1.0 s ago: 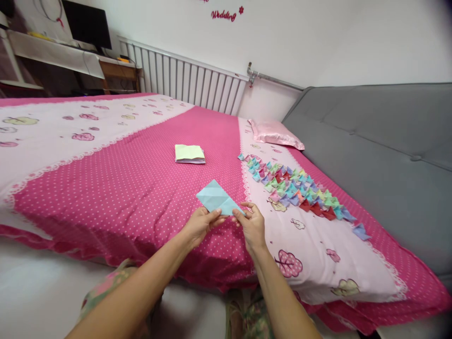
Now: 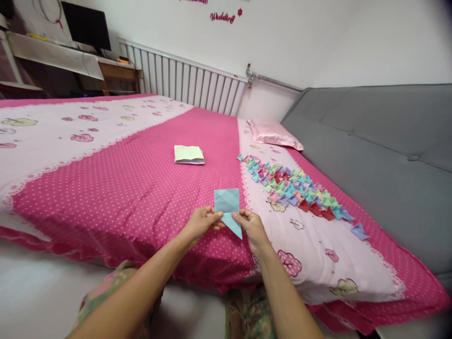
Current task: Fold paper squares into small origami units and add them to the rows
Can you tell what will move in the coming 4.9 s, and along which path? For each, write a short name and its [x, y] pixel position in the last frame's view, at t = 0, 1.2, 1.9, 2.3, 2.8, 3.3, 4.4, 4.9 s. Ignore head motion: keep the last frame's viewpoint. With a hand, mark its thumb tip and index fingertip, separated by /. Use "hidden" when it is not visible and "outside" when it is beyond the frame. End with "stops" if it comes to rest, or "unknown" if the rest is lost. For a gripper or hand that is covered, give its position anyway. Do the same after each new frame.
left hand: [227, 214]/[224, 216] [216, 201]/[224, 205] [218, 207]/[220, 200] [218, 205]/[222, 201] [221, 207]/[228, 204] [225, 218]/[228, 206] [227, 217]/[224, 222] [225, 214]/[222, 218]
right hand: [233, 214]/[235, 215] [234, 214]/[239, 197] [235, 219]/[229, 212] [234, 215]/[229, 209] [230, 218]/[230, 212] [230, 215]/[229, 213] [237, 209]/[234, 212] [229, 216]/[232, 209]

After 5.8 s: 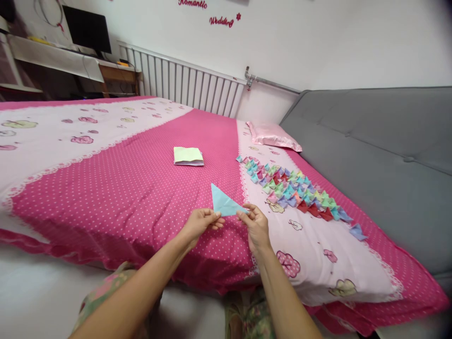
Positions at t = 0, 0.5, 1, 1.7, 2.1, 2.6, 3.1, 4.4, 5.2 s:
light blue origami paper: [225, 203] [220, 203] [219, 211] [214, 213] [220, 210] [227, 213] [228, 216] [229, 221] [224, 217]
left hand: [224, 214]/[221, 219] [217, 211]/[218, 214] [216, 220]/[216, 227] [216, 220]/[216, 228] [211, 213]/[213, 217] [221, 212]/[222, 217] [224, 213]/[223, 219] [235, 228]/[233, 213] [219, 215]/[225, 205]
right hand: [239, 211]/[244, 206] [253, 205]/[255, 201] [221, 221]/[221, 201] [204, 248]/[209, 206] [232, 207]/[236, 196] [236, 209]/[231, 204] [234, 212]/[231, 205] [230, 220]/[226, 214] [237, 219]/[227, 210]

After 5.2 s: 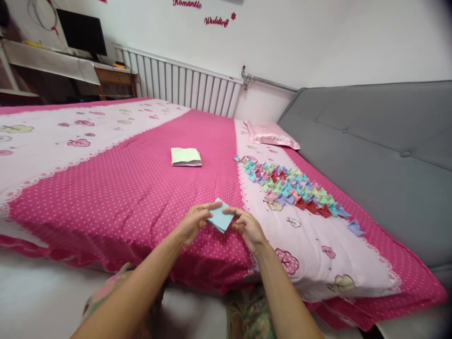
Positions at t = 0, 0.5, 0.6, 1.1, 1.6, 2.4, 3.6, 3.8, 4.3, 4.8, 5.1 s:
light blue origami paper: [221, 217] [221, 218] [221, 218] [219, 207] [217, 214] [216, 214] [211, 214] [210, 217] [214, 225] [219, 223] [222, 221]
left hand: [216, 214]/[222, 204] [223, 221]/[224, 208] [222, 222]/[224, 207] [222, 216]/[218, 196] [221, 215]/[221, 208] [222, 212]/[216, 198] [212, 203]/[214, 209] [211, 207]/[212, 210] [217, 214]/[217, 220] [217, 208]/[222, 216] [225, 222]/[230, 218]
right hand: [234, 218]/[224, 210] [223, 222]/[225, 214] [224, 221]/[225, 213] [219, 221]/[220, 215] [220, 229]/[220, 222] [219, 227]/[218, 219] [216, 236]/[216, 211] [218, 233]/[217, 208] [220, 228]/[215, 222] [221, 220]/[218, 218] [223, 217]/[224, 218]

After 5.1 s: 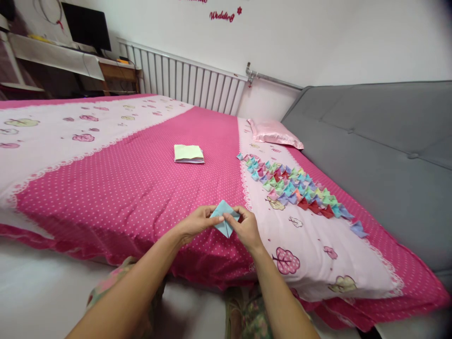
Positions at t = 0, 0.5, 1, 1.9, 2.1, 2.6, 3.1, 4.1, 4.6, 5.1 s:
light blue origami paper: [225, 218] [224, 218] [224, 217] [224, 230] [224, 223] [221, 221] [223, 202] [225, 221] [217, 212] [219, 215]
left hand: [227, 219]/[232, 215] [226, 213]/[231, 215] [226, 212]/[229, 214] [228, 224]/[226, 231] [226, 213]/[223, 223] [222, 204]/[220, 219] [223, 211]/[221, 210] [215, 199]/[228, 210] [208, 193]/[219, 202] [213, 199]/[222, 206]
right hand: [225, 214]/[226, 215] [225, 214]/[234, 208] [234, 207]/[238, 207] [224, 216]/[225, 218] [230, 210]/[231, 213] [231, 210]/[232, 213] [228, 212]/[230, 209] [229, 213]/[228, 201] [229, 219]/[225, 208] [229, 220]/[221, 212]

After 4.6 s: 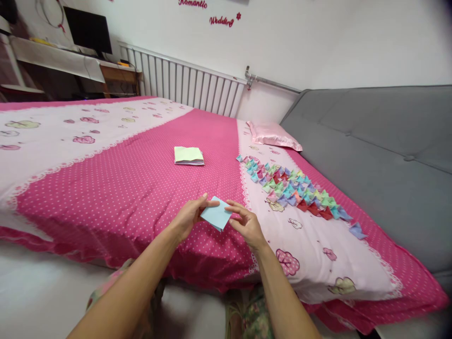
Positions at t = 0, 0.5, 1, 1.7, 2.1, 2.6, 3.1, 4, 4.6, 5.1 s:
light blue origami paper: [218, 214] [219, 217] [218, 216] [222, 222] [225, 221] [225, 216] [224, 219] [223, 219] [221, 231] [218, 223]
left hand: [209, 194]/[220, 203] [214, 201]/[222, 207] [212, 199]/[221, 205] [216, 217]/[227, 212] [227, 219]/[231, 216] [223, 209]/[226, 208] [224, 211]/[223, 199] [224, 209]/[222, 215] [226, 210]/[219, 222] [221, 204]/[218, 217]
right hand: [230, 220]/[226, 209] [230, 221]/[221, 213] [226, 231]/[222, 210] [224, 220]/[221, 216] [224, 216]/[224, 214] [230, 209]/[234, 206] [230, 210]/[235, 208] [240, 204]/[234, 204] [224, 218]/[226, 211] [227, 214]/[228, 208]

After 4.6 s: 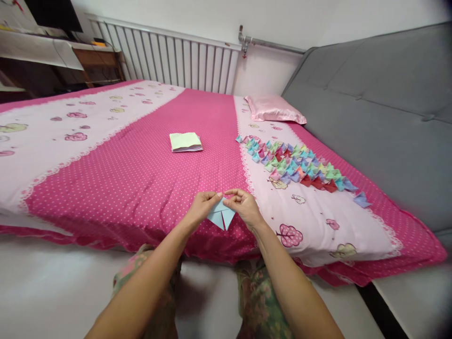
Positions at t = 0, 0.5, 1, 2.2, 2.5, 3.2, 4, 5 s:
light blue origami paper: [222, 214] [219, 207] [219, 206] [215, 206] [216, 206] [217, 207] [221, 205] [228, 209]

